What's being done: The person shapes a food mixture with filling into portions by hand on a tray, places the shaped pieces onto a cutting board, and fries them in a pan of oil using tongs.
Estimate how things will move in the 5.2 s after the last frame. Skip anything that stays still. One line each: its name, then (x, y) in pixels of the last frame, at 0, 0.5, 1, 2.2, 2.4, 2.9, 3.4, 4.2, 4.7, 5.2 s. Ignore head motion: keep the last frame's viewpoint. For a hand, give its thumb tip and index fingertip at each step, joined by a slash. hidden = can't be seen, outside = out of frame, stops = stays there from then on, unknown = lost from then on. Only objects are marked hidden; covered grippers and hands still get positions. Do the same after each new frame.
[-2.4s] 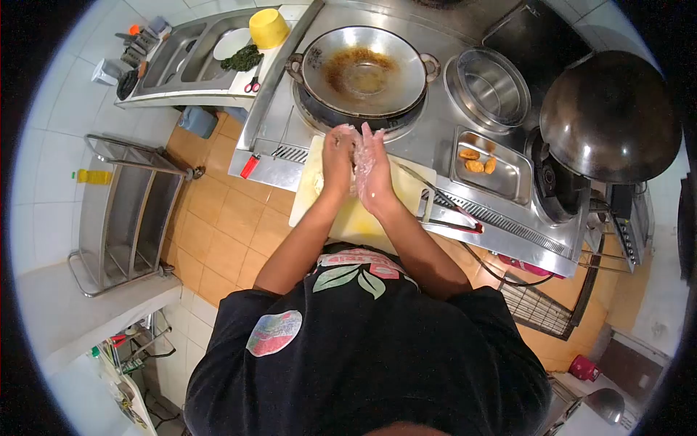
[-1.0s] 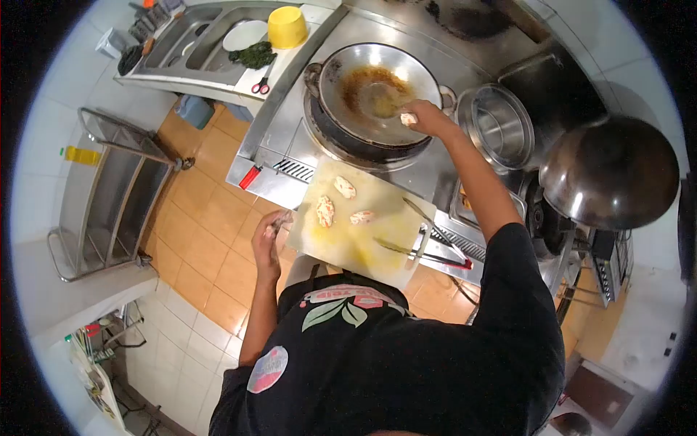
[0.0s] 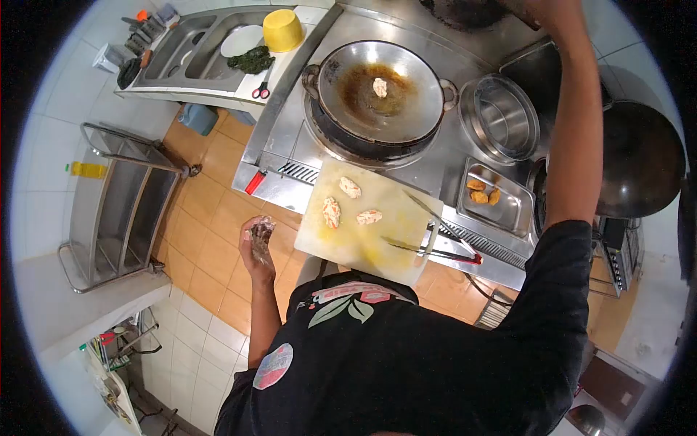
pale oval dough piece: (369, 217) (369, 217) hidden hidden hidden (376, 198) (398, 188) (380, 204) (393, 176) (400, 147)
left hand: (245, 235)/(257, 217) (267, 237)/(275, 225) (396, 228)/(390, 205) (342, 261)/(333, 247) (335, 268)/(325, 253) (324, 259)/(315, 244) (299, 233)/(292, 218) (302, 238)/(293, 222) (305, 249)/(296, 234) (292, 253)/(283, 238)
right hand: outside (435, 100)/(410, 85) (476, 196)/(441, 171) (372, 233)/(364, 227) (372, 226)/(364, 223) (378, 207)/(373, 191) (401, 182)/(395, 175) (385, 213)/(379, 196) (401, 183)/(393, 174) (406, 150)/(397, 142)

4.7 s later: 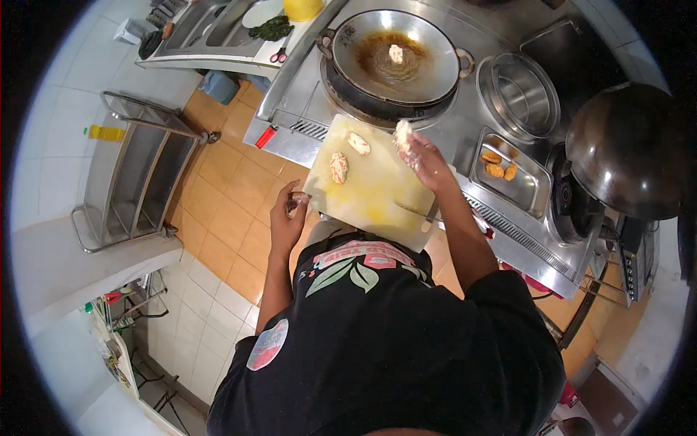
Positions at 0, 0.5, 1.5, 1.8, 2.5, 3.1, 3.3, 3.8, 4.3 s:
pale oval dough piece: (403, 134) (411, 104) (408, 81) (407, 78) (403, 67) stops
left hand: (306, 198)/(298, 183) (293, 202)/(286, 186) (278, 194)/(272, 181) (279, 190)/(272, 176) (281, 190)/(274, 176) (279, 190)/(273, 175) (279, 190)/(273, 176) (278, 187)/(272, 174) (297, 168)/(294, 149)
right hand: (409, 139)/(403, 131) (415, 104)/(407, 98) (412, 88)/(409, 76) (417, 83)/(410, 72) (425, 66)/(412, 58) (421, 62)/(410, 59) (423, 64)/(410, 63) (422, 49)/(417, 43) (410, 166)/(410, 151)

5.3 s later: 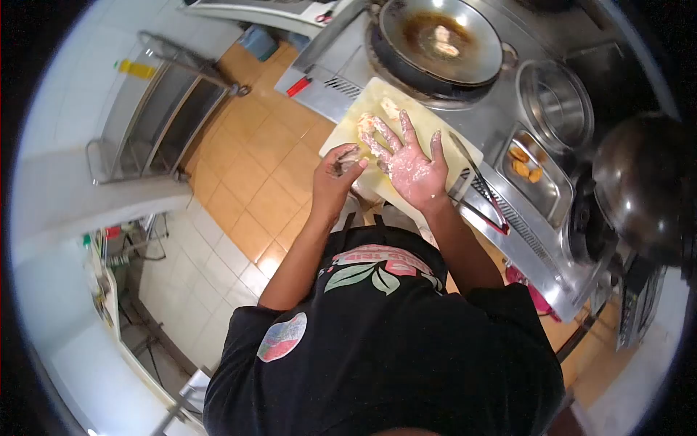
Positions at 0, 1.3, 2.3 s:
left hand: (365, 163)/(356, 148) (294, 409)/(293, 396) (305, 317)/(309, 306)
right hand: (442, 131)/(397, 112) (302, 402)/(295, 402) (411, 275)/(403, 268)

